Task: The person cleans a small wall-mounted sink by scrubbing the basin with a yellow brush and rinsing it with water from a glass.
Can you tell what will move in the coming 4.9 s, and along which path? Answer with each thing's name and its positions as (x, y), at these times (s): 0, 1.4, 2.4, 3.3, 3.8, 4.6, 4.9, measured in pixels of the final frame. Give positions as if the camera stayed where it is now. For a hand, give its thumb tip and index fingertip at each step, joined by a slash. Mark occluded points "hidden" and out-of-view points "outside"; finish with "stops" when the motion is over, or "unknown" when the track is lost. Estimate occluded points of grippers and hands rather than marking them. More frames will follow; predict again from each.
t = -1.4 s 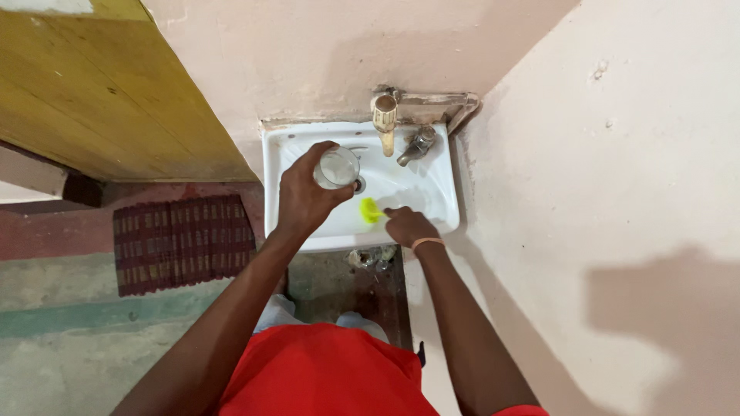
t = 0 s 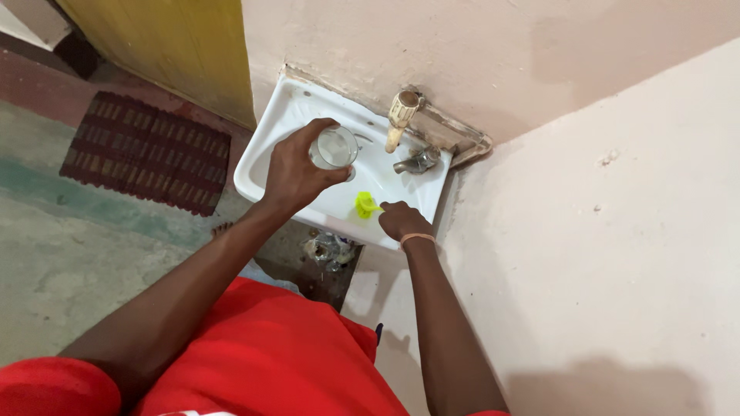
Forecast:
yellow scrub brush: (369, 206) (372, 212) (404, 223) (397, 211) (367, 210) (387, 219) (388, 219)
right hand: (389, 216)/(380, 204) (398, 223)/(391, 212) (418, 227)/(424, 233) (409, 237)/(404, 216) (381, 230)/(377, 213) (412, 227)/(404, 220) (408, 233)/(404, 220)

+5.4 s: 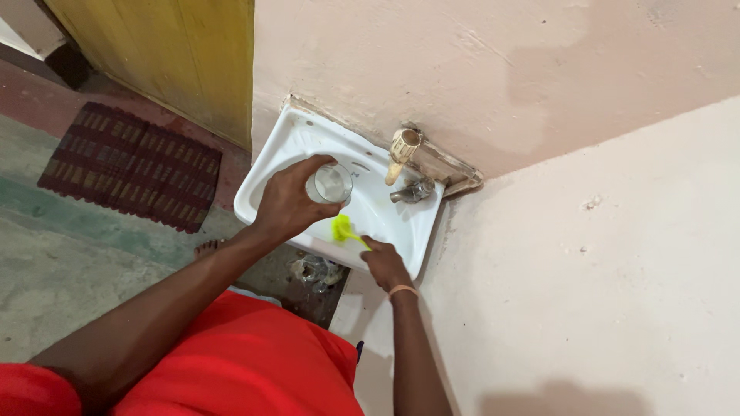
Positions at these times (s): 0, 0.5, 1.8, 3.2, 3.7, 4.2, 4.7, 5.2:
yellow scrub brush: (348, 232) (367, 237) (359, 237) (386, 248) (398, 245) (413, 223) (428, 221) (424, 216)
right hand: (364, 257)/(364, 239) (382, 254)/(380, 238) (381, 243)/(375, 239) (395, 246)/(402, 248) (412, 261)/(421, 257) (428, 246)/(429, 242) (436, 247)/(440, 239) (429, 243)/(434, 236)

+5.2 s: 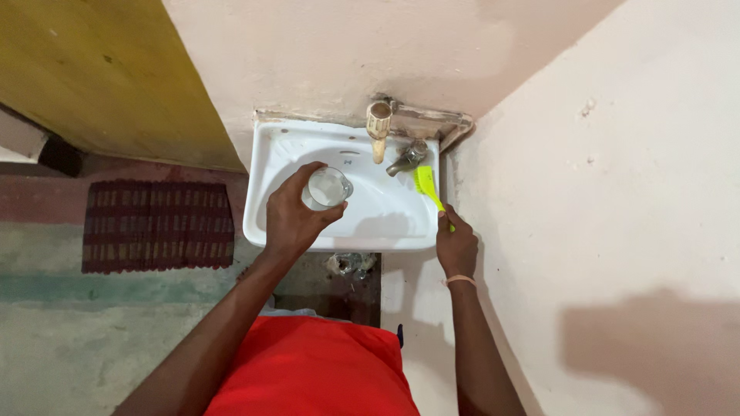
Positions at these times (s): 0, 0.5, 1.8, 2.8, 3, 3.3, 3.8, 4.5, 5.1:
clear drinking glass: (325, 188) (325, 192) (327, 188) (326, 195) (325, 195) (327, 191) (329, 190) (340, 199) (351, 179)
yellow scrub brush: (430, 188) (434, 190) (436, 188) (425, 203) (415, 223) (411, 220) (400, 216) (356, 227) (347, 224)
left hand: (344, 207)/(323, 165) (345, 210)/(323, 170) (347, 206)/(325, 167) (347, 213)/(325, 172) (345, 211)/(325, 171) (346, 210)/(324, 169) (349, 208)/(326, 166) (345, 221)/(340, 173) (346, 199)/(349, 153)
right hand: (443, 213)/(446, 204) (444, 211)/(449, 204) (445, 215)/(451, 205) (432, 234)/(437, 221) (426, 249)/(430, 236) (418, 240)/(422, 231) (410, 223)/(410, 228) (376, 229)/(374, 229) (366, 226)/(366, 226)

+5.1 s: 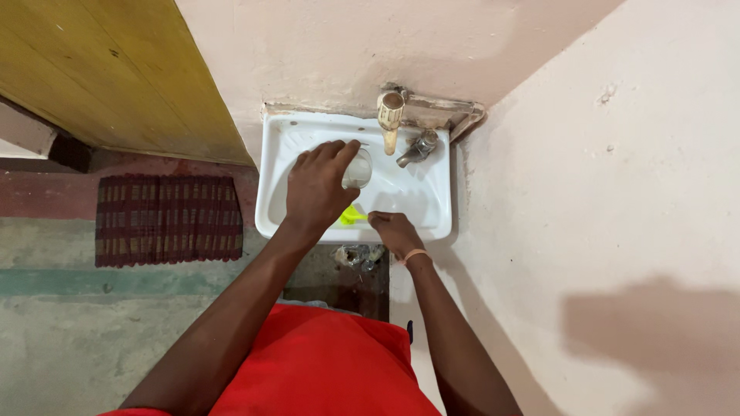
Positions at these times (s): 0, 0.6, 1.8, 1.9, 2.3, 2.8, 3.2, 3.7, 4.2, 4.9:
clear drinking glass: (356, 169) (355, 164) (388, 171) (389, 171) (381, 178) (360, 170) (343, 168) stops
yellow scrub brush: (353, 216) (363, 213) (391, 211) (389, 213) (398, 214) (412, 206) (374, 213) (370, 215) (360, 213) (342, 215)
left hand: (352, 190)/(354, 143) (356, 187)/(350, 135) (378, 189)/(387, 147) (384, 192)/(387, 145) (383, 202)/(381, 151) (367, 195)/(357, 144) (353, 190)/(339, 142) stops
right hand: (372, 217)/(372, 218) (377, 216)/(377, 214) (401, 217)/(400, 215) (400, 218)/(399, 215) (411, 219)/(410, 215) (424, 211)/(422, 214) (396, 209)/(404, 223) (395, 214)/(395, 219) (387, 211)/(386, 219) (375, 212)/(371, 219)

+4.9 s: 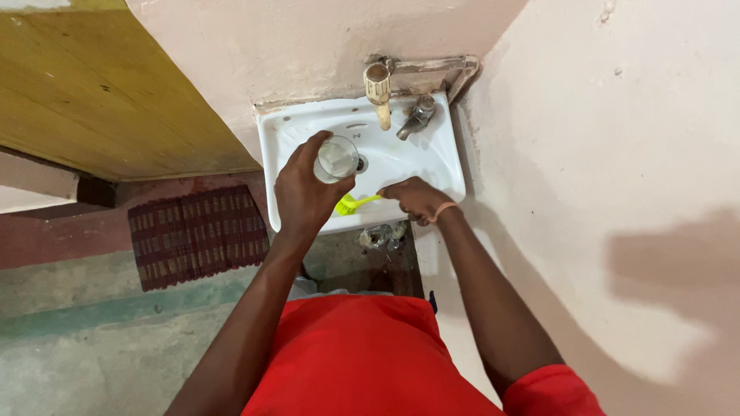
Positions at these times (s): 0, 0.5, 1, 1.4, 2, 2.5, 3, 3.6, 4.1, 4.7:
yellow scrub brush: (353, 203) (344, 205) (337, 208) (334, 206) (333, 207) (343, 205) (354, 202) (373, 197) (379, 196) (398, 194)
right hand: (384, 194)/(383, 201) (363, 198)/(361, 199) (346, 203)/(344, 206) (339, 202)/(348, 217) (341, 205)/(348, 219) (355, 197)/(362, 200) (369, 193)/(372, 199) (391, 189)/(399, 193) (396, 187)/(407, 191) (419, 184)/(436, 192)

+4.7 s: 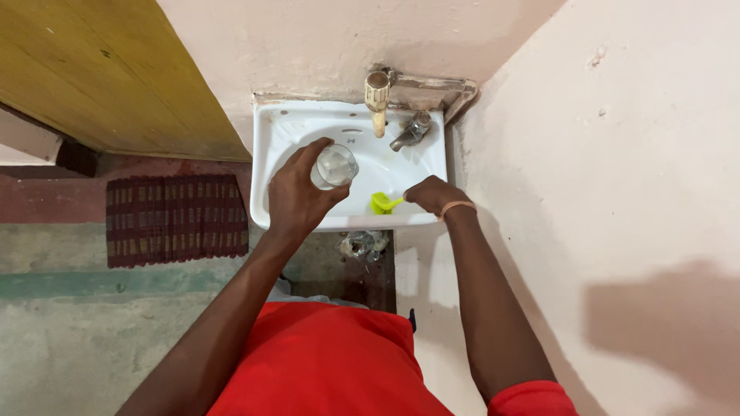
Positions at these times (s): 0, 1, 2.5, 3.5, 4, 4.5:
yellow scrub brush: (386, 203) (408, 192) (411, 185) stops
right hand: (408, 196)/(423, 206) (424, 196)/(419, 191) (427, 185)/(432, 180) (417, 195)/(425, 187) (414, 197)/(417, 190) (411, 191)/(417, 187)

